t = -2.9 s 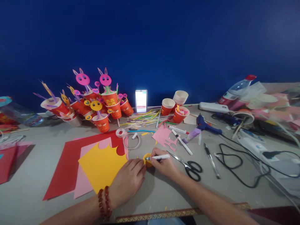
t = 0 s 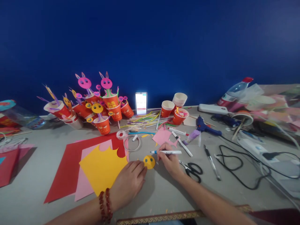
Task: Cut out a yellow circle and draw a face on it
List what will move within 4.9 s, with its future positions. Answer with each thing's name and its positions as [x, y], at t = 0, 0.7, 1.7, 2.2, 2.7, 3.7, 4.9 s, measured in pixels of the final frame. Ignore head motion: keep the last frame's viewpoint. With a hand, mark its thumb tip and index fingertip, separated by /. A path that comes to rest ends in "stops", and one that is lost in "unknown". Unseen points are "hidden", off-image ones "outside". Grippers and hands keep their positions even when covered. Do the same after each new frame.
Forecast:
white marker with blue tip: [166, 153] [163, 157] [165, 154] [166, 150] [166, 149] [168, 152] [152, 137]
white marker cap: [135, 137] [135, 137] [135, 137] [135, 137] [140, 143] [152, 157] [143, 136]
left hand: [144, 179]/[147, 169] [144, 178]/[149, 168] [144, 179]/[151, 170] [140, 167]/[145, 162] [137, 138]/[136, 138] [155, 158]/[155, 158] [145, 136]/[145, 137]
right hand: [159, 152]/[160, 155] [156, 159]/[158, 162] [158, 154]/[157, 156] [162, 148]/[158, 147] [162, 149]/[163, 153] [163, 152]/[164, 157] [161, 153]/[165, 163]

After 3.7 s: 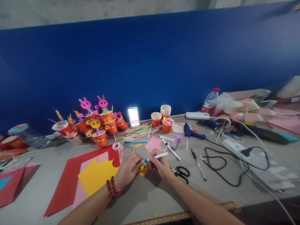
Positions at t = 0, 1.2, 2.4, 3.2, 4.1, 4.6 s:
white marker with blue tip: [157, 157] [145, 146] stops
white marker cap: [142, 162] [135, 145] stops
black and clear pen: [198, 164] [198, 164] [201, 166] [151, 157] [151, 160] [151, 160]
left hand: [143, 162]/[144, 163] [137, 144]/[137, 145] [138, 189]/[144, 182] stops
right hand: [149, 155]/[151, 160] [148, 157]/[153, 166] [198, 161]/[194, 157] [143, 163]/[143, 163] [145, 163]/[144, 166] [145, 163]/[144, 166]

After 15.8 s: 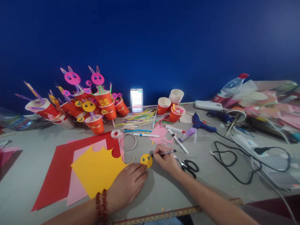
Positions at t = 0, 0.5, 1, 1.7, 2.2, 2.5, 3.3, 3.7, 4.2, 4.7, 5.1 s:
black and clear pen: [165, 153] [164, 153] [164, 153] [164, 153] [164, 153] [166, 152] [166, 155] [162, 159] stops
right hand: [156, 154]/[157, 158] [156, 154]/[157, 158] [156, 154]/[157, 158] [156, 153]/[157, 157] [156, 153]/[157, 157] [157, 153]/[158, 156] [155, 155]/[156, 157] [152, 160]/[154, 163] stops

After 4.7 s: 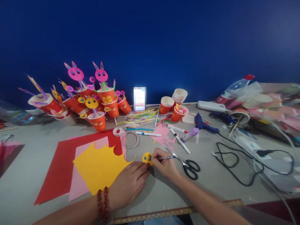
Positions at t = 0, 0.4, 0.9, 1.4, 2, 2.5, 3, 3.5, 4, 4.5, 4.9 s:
black and clear pen: [163, 159] [163, 159] [163, 159] [164, 158] [164, 157] [164, 157] [165, 158] [165, 158] [169, 151] stops
left hand: [145, 183]/[151, 172] [145, 182]/[151, 172] [145, 182]/[150, 173] [145, 183]/[150, 173] [145, 183]/[150, 173] [145, 182]/[151, 173] [145, 182]/[151, 173] [145, 182]/[151, 173] [146, 183]/[151, 173] [145, 182]/[151, 174] [142, 175]/[148, 170]
right hand: [154, 158]/[155, 162] [154, 159]/[155, 162] [154, 158]/[155, 162] [154, 158]/[156, 162] [155, 157]/[157, 162] [155, 157]/[158, 160] [155, 157]/[157, 161] [156, 156]/[159, 161] [159, 150]/[160, 152] [158, 145]/[157, 145] [159, 144]/[157, 145]

